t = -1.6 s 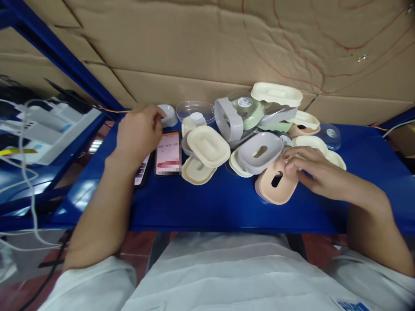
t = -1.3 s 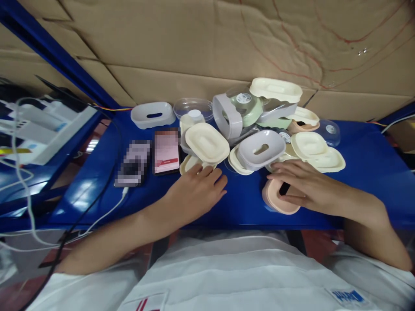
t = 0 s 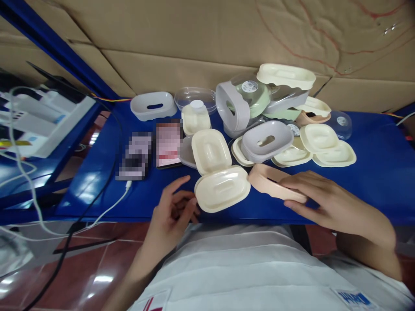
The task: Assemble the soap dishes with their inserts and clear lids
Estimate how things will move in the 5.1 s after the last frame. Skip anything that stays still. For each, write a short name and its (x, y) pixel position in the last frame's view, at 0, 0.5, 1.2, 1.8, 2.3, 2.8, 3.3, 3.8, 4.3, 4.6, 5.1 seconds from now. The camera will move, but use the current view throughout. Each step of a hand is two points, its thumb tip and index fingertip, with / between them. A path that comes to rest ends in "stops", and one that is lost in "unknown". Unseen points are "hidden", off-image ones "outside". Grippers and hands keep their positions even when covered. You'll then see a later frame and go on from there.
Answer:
peach soap dish: (276, 184) (257, 191) (235, 193) (235, 194) (235, 195) (235, 196) (232, 197) (238, 204) (388, 163) (381, 162) (381, 162)
cream insert tray: (222, 189) (229, 199) hidden hidden hidden hidden hidden hidden hidden hidden hidden
clear lid with sticker: hidden hidden hidden hidden (261, 155) (240, 188) (234, 193) (240, 200) (394, 159) (387, 159) (387, 159)
grey soap dish: (267, 141) (267, 141) (267, 141) (267, 141) (267, 141) (267, 141) (267, 141) (267, 141) (267, 141) (267, 141) (270, 172)
cream insert tray: (211, 151) (211, 151) (211, 151) (211, 151) (211, 151) (211, 151) (211, 151) (211, 151) (211, 151) (216, 154) (218, 190)
left hand: (195, 200)/(191, 179) (222, 213)/(226, 196) (217, 213)/(223, 203) (218, 214)/(225, 205) (217, 215)/(223, 206) (216, 214)/(224, 193) (217, 216)/(219, 196) (218, 224)/(219, 200) (204, 193)/(209, 177) (213, 184)/(217, 173) (206, 213)/(203, 207)
right hand: (286, 205)/(275, 187) (276, 209)/(266, 199) (248, 213)/(232, 208) (268, 165)/(265, 160) (289, 149)/(291, 147) (264, 192)/(259, 164) (244, 216)/(232, 197) (255, 223)/(240, 210) (382, 173)/outside (341, 175)/(358, 151) (285, 197)/(282, 190)

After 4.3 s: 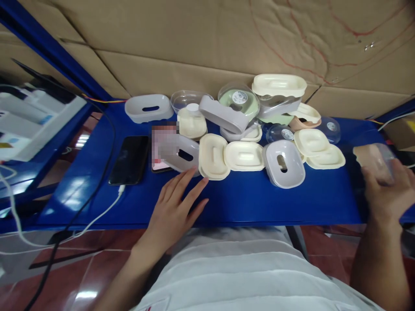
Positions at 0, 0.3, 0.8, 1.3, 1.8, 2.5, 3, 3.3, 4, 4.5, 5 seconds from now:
grey soap dish: (284, 163) (284, 163) (267, 174) (248, 194) (217, 202) (221, 198) (224, 198) (225, 197) (225, 201) (308, 188) (407, 172)
cream insert tray: (213, 156) (213, 157) (216, 194) (190, 199) hidden hidden hidden hidden hidden hidden hidden
clear lid with sticker: (281, 133) (281, 133) (281, 133) (281, 133) (281, 133) (281, 133) (270, 149) (241, 172) (226, 196) (306, 184) (412, 168)
grey soap dish: (181, 153) (181, 153) (181, 153) (181, 153) (181, 153) (181, 153) (181, 153) (181, 153) (181, 153) (181, 153) (200, 166)
left hand: (201, 197)/(207, 180) (210, 187)/(215, 176) (204, 217)/(200, 211) (172, 227)/(165, 213) (186, 221)/(184, 199) (204, 222)/(213, 211) (208, 216)/(215, 208) (212, 218)/(208, 183) (212, 221)/(209, 185) (183, 200)/(196, 188) (197, 195)/(217, 191)
right hand: (368, 174)/(399, 160) (332, 176)/(347, 154) (282, 199)/(279, 192) (277, 200)/(269, 189) (241, 224)/(222, 219) (268, 164)/(264, 144) (269, 161)/(269, 139) (250, 198)/(241, 170) (234, 222)/(217, 203) unknown

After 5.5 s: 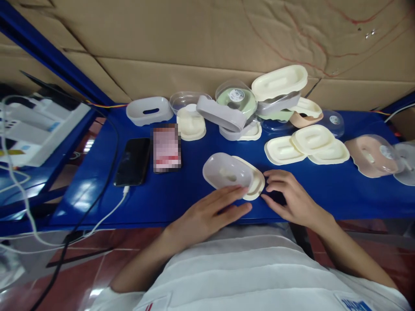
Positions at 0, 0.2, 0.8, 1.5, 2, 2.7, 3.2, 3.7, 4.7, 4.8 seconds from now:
grey soap dish: (228, 174) (228, 175) (232, 181) (228, 184) (226, 181) (229, 189) (227, 190) (235, 194) (359, 129) (370, 123)
clear lid with sticker: hidden hidden hidden hidden (284, 105) (231, 182) (228, 185) (236, 189) (360, 124) (373, 118)
left hand: (226, 208)/(247, 205) (212, 193)/(224, 177) (218, 194)/(230, 186) (219, 199)/(224, 193) (218, 199)/(223, 190) (221, 203)/(223, 173) (222, 206)/(225, 175) (223, 209)/(229, 181) (222, 207)/(229, 192) (222, 207)/(230, 192)
right hand: (263, 201)/(257, 189) (247, 211)/(245, 179) (245, 208)/(236, 190) (257, 128)/(254, 116) (291, 112)/(292, 102) (255, 214)/(248, 208) (239, 212)/(228, 187) (245, 214)/(235, 193) unknown

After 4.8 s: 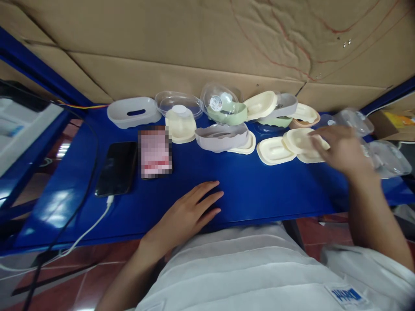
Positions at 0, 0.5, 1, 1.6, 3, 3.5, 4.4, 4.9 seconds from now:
grey soap dish: (221, 136) (221, 136) (188, 125) (262, 163) (221, 188) (223, 192) (222, 195) (270, 167)
cream insert tray: (276, 151) (244, 185) (243, 189) (223, 188) hidden hidden hidden hidden
clear lid with sticker: (220, 101) (220, 101) (220, 101) (220, 101) (220, 114) (225, 184) (223, 190) (272, 161)
left hand: (218, 210)/(225, 195) (220, 213)/(233, 195) (221, 213)/(233, 200) (211, 206)/(217, 194) (212, 205)/(220, 195) (211, 206)/(209, 177) (211, 209)/(214, 184) (212, 207)/(216, 180)
right hand: (312, 140)/(311, 134) (241, 180)/(226, 168) (207, 141)/(207, 132) (270, 182)/(267, 162) (218, 137)/(221, 112) (245, 201)/(226, 188) (237, 211)/(221, 198) (276, 182)/(276, 152)

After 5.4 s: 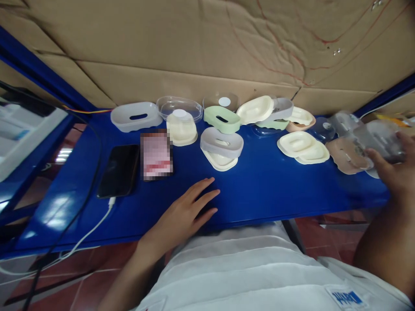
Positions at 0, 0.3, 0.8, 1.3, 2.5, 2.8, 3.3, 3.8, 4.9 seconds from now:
grey soap dish: (378, 143) (361, 148) (366, 151) stops
clear lid with sticker: (381, 137) (365, 143) (371, 146) stops
grey soap dish: (222, 143) (222, 143) (222, 143) (217, 143) (228, 197) (228, 197) (228, 198) (229, 197) (229, 203)
cream insert tray: (297, 143) (297, 143) (281, 149) (233, 191) hidden hidden hidden hidden hidden
clear lid with sticker: (179, 107) (179, 107) (179, 107) (179, 107) (179, 107) (181, 112) (256, 157) (263, 160) (230, 197)
left hand: (214, 209)/(220, 192) (214, 208)/(221, 193) (214, 209)/(221, 189) (219, 218)/(224, 203) (217, 214)/(223, 202) (216, 215)/(223, 203) (218, 217)/(222, 205) (216, 215)/(220, 202) (218, 218)/(220, 201)
right hand: (368, 145)/(400, 134) (345, 153)/(381, 138) (276, 171)/(272, 158) (221, 163)/(217, 146) (212, 150)/(199, 142) (192, 125)/(194, 124) (271, 150)/(265, 143) (268, 173)/(263, 157) (262, 206)/(254, 172)

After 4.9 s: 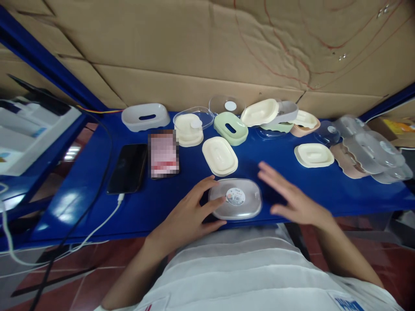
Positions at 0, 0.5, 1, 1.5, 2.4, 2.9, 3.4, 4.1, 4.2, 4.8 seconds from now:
grey soap dish: (235, 201) (236, 206) (311, 163) (320, 161) stops
clear lid with sticker: (235, 196) (235, 201) (314, 156) (323, 156) stops
green soap dish: (231, 128) (231, 128) (231, 128) (231, 128) (246, 174) (231, 195) (232, 194) (231, 194) (231, 195) (227, 194)
cream insert tray: (314, 155) (270, 161) (264, 162) (259, 161) (234, 198) hidden hidden hidden hidden hidden
clear lid with sticker: (194, 119) (194, 119) (194, 119) (194, 119) (194, 119) (194, 119) (208, 115) (249, 167) (233, 186) (230, 187)
left hand: (222, 217)/(225, 200) (220, 223)/(222, 204) (222, 217)/(227, 189) (221, 209)/(228, 185) (219, 208)/(227, 195) (221, 211)/(229, 203) (221, 212)/(228, 203) (220, 210)/(228, 194) (219, 208)/(224, 191) (220, 210)/(225, 185)
right hand: (267, 206)/(259, 172) (277, 205)/(280, 167) (305, 182)/(325, 159) (270, 178)/(264, 163) (259, 190)/(251, 181) (241, 199)/(230, 190) (217, 117)/(213, 113) (250, 183)/(243, 161) (241, 201)/(233, 174) (234, 215)/(221, 189)

